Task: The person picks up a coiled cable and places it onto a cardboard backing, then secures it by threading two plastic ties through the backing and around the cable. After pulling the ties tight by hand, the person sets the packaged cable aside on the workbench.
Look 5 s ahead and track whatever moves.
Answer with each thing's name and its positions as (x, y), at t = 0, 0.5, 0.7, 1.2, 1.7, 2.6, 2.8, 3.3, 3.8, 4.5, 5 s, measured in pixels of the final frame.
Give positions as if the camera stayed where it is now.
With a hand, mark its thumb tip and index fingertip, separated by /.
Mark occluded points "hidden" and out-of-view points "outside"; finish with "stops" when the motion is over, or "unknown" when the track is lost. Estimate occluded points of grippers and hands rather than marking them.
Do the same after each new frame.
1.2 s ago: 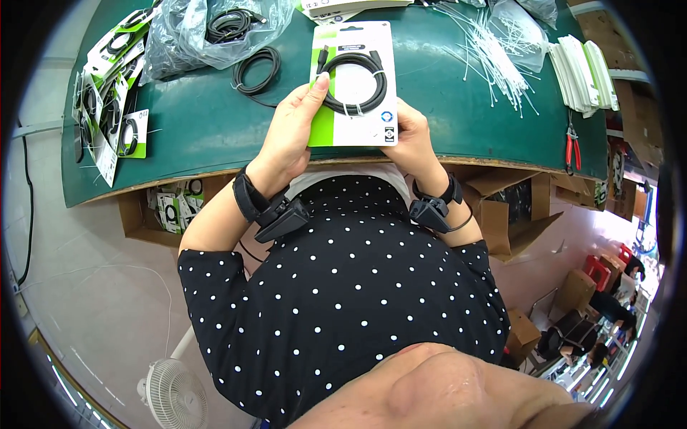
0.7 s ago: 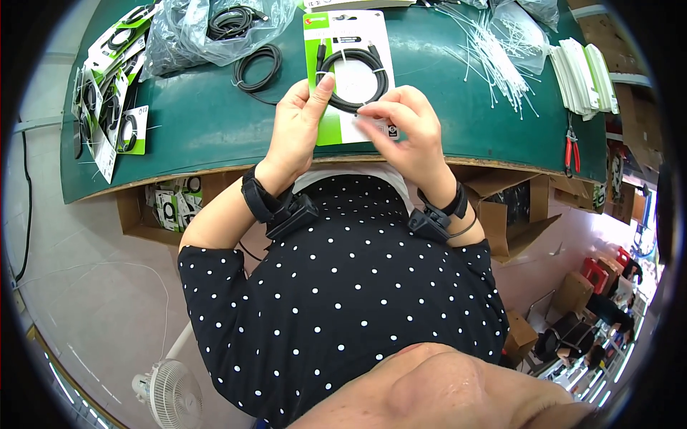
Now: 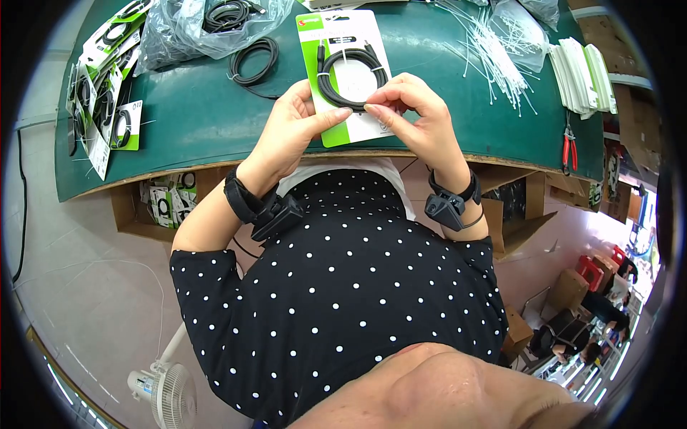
green and white cardboard backing: (346, 77) (364, 51) (348, 54) (342, 66) (340, 64) (341, 63) (341, 63) (342, 64) (344, 67) (335, 59) (324, 47)
coiled black cable: (351, 78) (358, 77) (350, 70) (346, 69) (346, 65) (347, 62) (347, 63) (348, 63) (350, 68) (330, 61) (323, 49)
white plastic zip tie: (364, 107) (359, 87) (360, 96) (364, 95) (363, 91) (367, 87) (367, 87) (366, 89) (363, 97) hidden hidden
left hand: (347, 111)/(342, 87) (336, 110)/(332, 80) (336, 107)/(330, 77) (340, 102)/(335, 82) (344, 98)/(338, 78) (343, 98)/(339, 75) (344, 97)/(339, 76) (344, 98)/(339, 77) (346, 101)/(341, 80) (310, 94)/(318, 72) (295, 81)/(306, 62)
right hand: (375, 110)/(372, 99) (375, 87)/(367, 102) (370, 102)/(363, 109) (376, 98)/(369, 93) (368, 97)/(372, 90) (374, 94)/(378, 88) (374, 94)/(377, 89) (372, 99)/(371, 92) (371, 107)/(369, 100) (348, 107)/(351, 93) (341, 108)/(345, 95)

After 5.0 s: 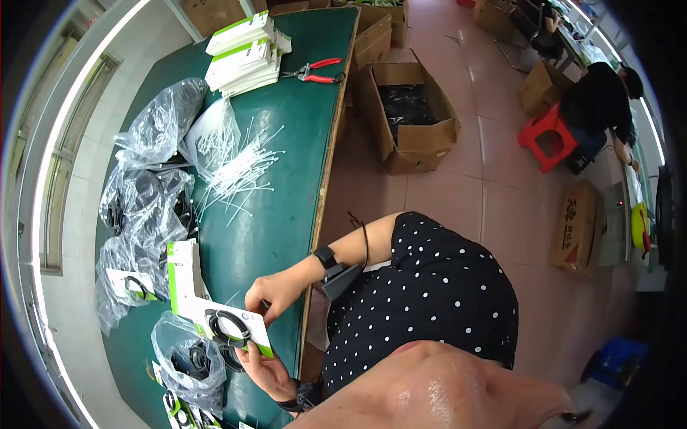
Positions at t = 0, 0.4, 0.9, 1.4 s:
coiled black cable: (229, 327) (234, 335) (243, 330) (252, 324)
left hand: (249, 344)/(239, 332) (248, 354)/(243, 342) (255, 342)/(247, 333) (266, 337)/(252, 329)
right hand: (266, 330)/(260, 322) (266, 340)/(257, 334) (287, 326)/(276, 326) (255, 287)/(242, 279)

